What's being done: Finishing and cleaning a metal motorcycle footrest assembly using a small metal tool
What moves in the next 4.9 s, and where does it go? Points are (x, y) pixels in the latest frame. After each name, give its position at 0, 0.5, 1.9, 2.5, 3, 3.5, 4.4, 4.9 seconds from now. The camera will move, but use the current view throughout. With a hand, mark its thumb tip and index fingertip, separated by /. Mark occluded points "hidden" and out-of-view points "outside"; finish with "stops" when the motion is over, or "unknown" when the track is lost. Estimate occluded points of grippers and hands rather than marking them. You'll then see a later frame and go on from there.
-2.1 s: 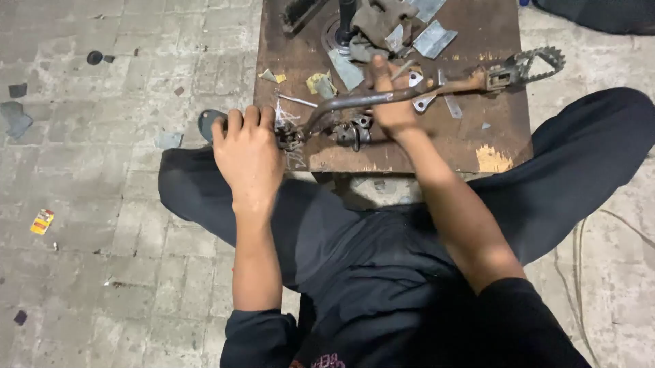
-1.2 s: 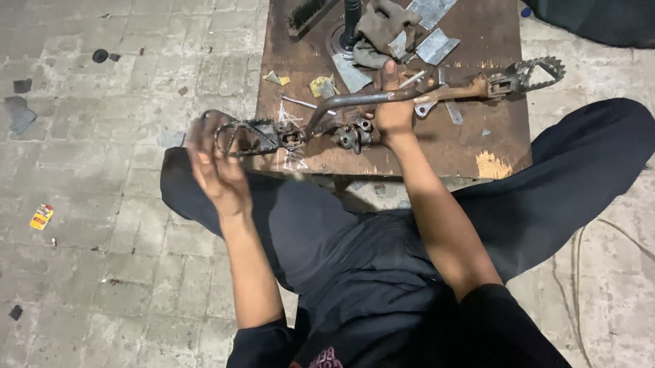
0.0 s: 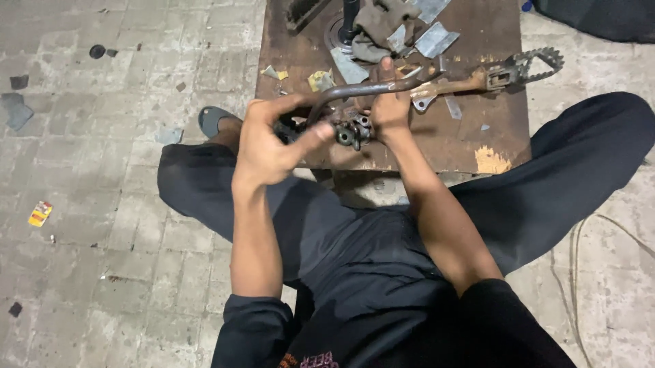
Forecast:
small thin metal file: (405, 77) (405, 78) (420, 78) (416, 75) (426, 76) (415, 81) (411, 89) (421, 84)
left hand: (328, 132)/(323, 106) (313, 119)/(320, 113) (307, 124)/(316, 109) (317, 134)/(315, 111) (319, 142)/(310, 119) (310, 134)/(315, 106) (316, 123)/(320, 111) (336, 101)/(341, 98)
right hand: (390, 63)/(377, 85) (391, 60)/(375, 87) (407, 57)/(393, 82) (399, 57)/(388, 83) (411, 57)/(398, 83) (398, 69)/(387, 90) (400, 60)/(389, 93) (399, 70)/(389, 81)

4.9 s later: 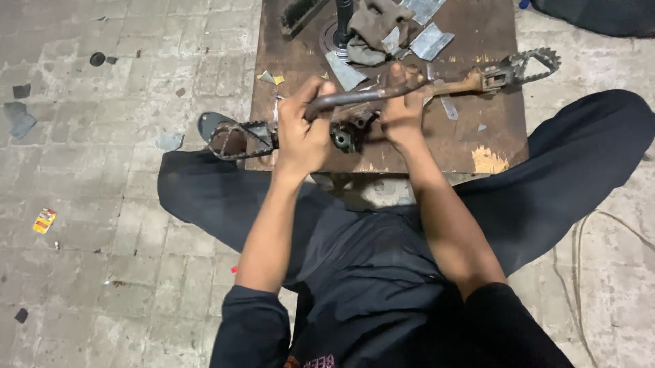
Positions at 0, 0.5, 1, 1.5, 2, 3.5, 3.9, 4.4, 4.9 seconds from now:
small thin metal file: (418, 86) (435, 75) (473, 66) (502, 72) (500, 73) (491, 72) (507, 67) (537, 76) (511, 82)
left hand: (331, 106)/(336, 103) (341, 120)/(336, 139) (339, 117)/(337, 139) (326, 96)/(327, 116) (328, 95)/(326, 113) (351, 120)/(340, 140) (356, 134)/(345, 153) (361, 148)/(350, 167) (357, 157)/(347, 175)
right hand: (395, 73)/(385, 83) (417, 54)/(401, 61) (456, 43)/(452, 34) (485, 70)/(506, 45) (504, 55)/(480, 68) (475, 60)/(470, 71) (500, 53)/(512, 37) (568, 54)/(529, 71) (533, 58)/(497, 76)

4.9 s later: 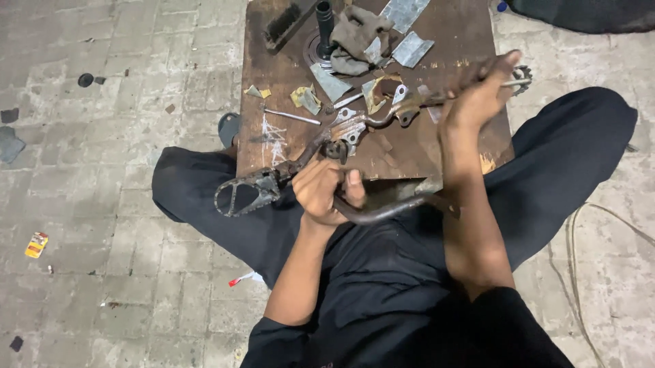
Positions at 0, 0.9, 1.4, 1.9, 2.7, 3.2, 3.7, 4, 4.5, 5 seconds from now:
small thin metal file: (501, 84) (432, 101) (462, 95) (418, 123) (407, 124) (398, 123) (388, 114) (394, 114) (394, 120) (388, 113)
left hand: (353, 169)/(344, 186) (352, 158)/(341, 173) (357, 169)/(347, 184) (373, 195)/(358, 199) (369, 189)/(353, 197) (368, 183)/(351, 194) (359, 181)/(351, 190) (375, 192)/(360, 192) (372, 197)/(358, 198) (365, 186)/(350, 192)
right hand: (522, 60)/(488, 78) (430, 76)/(418, 107) (462, 79)/(442, 84) (418, 92)/(390, 119) (412, 100)/(392, 125) (402, 97)/(376, 127) (389, 89)/(374, 117) (374, 96)/(379, 118) (363, 133)/(367, 129) (357, 117)/(364, 119)

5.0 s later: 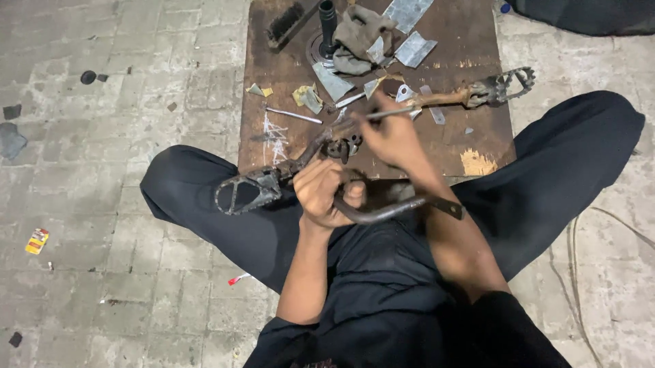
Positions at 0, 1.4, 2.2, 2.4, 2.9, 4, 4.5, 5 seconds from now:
small thin metal file: (387, 113) (362, 151) (412, 111) (367, 142) (423, 101) (440, 96) (451, 98) (450, 97)
right hand: (356, 117)/(363, 119) (335, 146)/(343, 146) (384, 101)/(397, 88) (343, 129)/(346, 125) (412, 87)/(418, 78) (419, 90)/(419, 95) (414, 101)/(418, 111) (410, 102)/(415, 111)

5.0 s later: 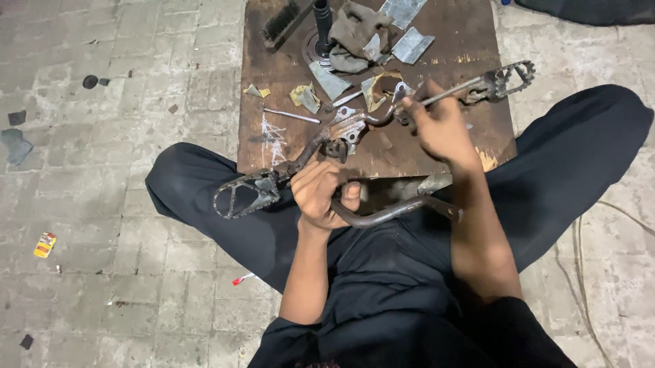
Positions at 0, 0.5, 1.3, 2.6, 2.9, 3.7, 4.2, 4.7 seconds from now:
small thin metal file: (446, 94) (460, 91) (512, 131) (443, 263) (421, 257) (417, 221) (407, 208) (414, 170)
left hand: (359, 185)/(344, 192) (355, 180)/(348, 186) (352, 181)/(338, 186) (348, 220)/(339, 174) (305, 169)/(323, 149) (349, 219)/(340, 172) (347, 213)/(343, 173) (308, 136)/(316, 110)
right hand: (406, 100)/(411, 109) (427, 91)/(430, 96) (464, 155)/(459, 160) (418, 259)/(410, 257) (396, 246)/(388, 240) (398, 201)/(399, 210) (380, 187)/(389, 213) (384, 159)/(382, 160)

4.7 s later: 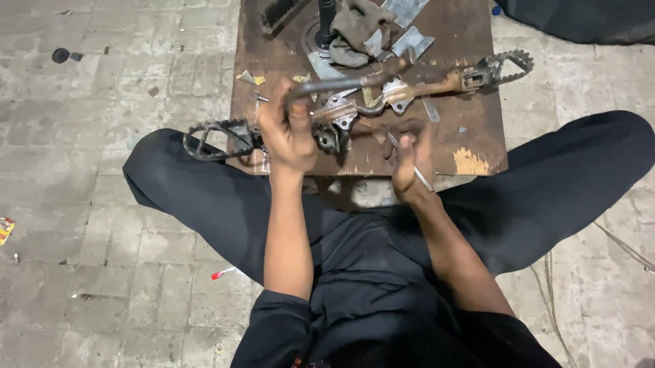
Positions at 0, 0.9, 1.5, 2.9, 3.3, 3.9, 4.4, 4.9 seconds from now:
small thin metal file: (409, 162) (344, 150) (317, 162) (316, 172) (414, 122) (464, 104) (471, 109) (503, 111)
left hand: (314, 117)/(319, 95) (256, 12)/outside (258, 16)/outside (269, 24)/(282, 21) (269, 27)/(288, 39) (273, 35)/(287, 45) (273, 44)/(288, 65) (306, 126)/(307, 124)
right hand: (381, 150)/(380, 150) (338, 146)/(333, 136) (309, 157)/(314, 142) (307, 166)/(307, 160) (405, 118)/(410, 96) (463, 105)/(455, 96) (469, 111)/(458, 110) (505, 102)/(489, 109)

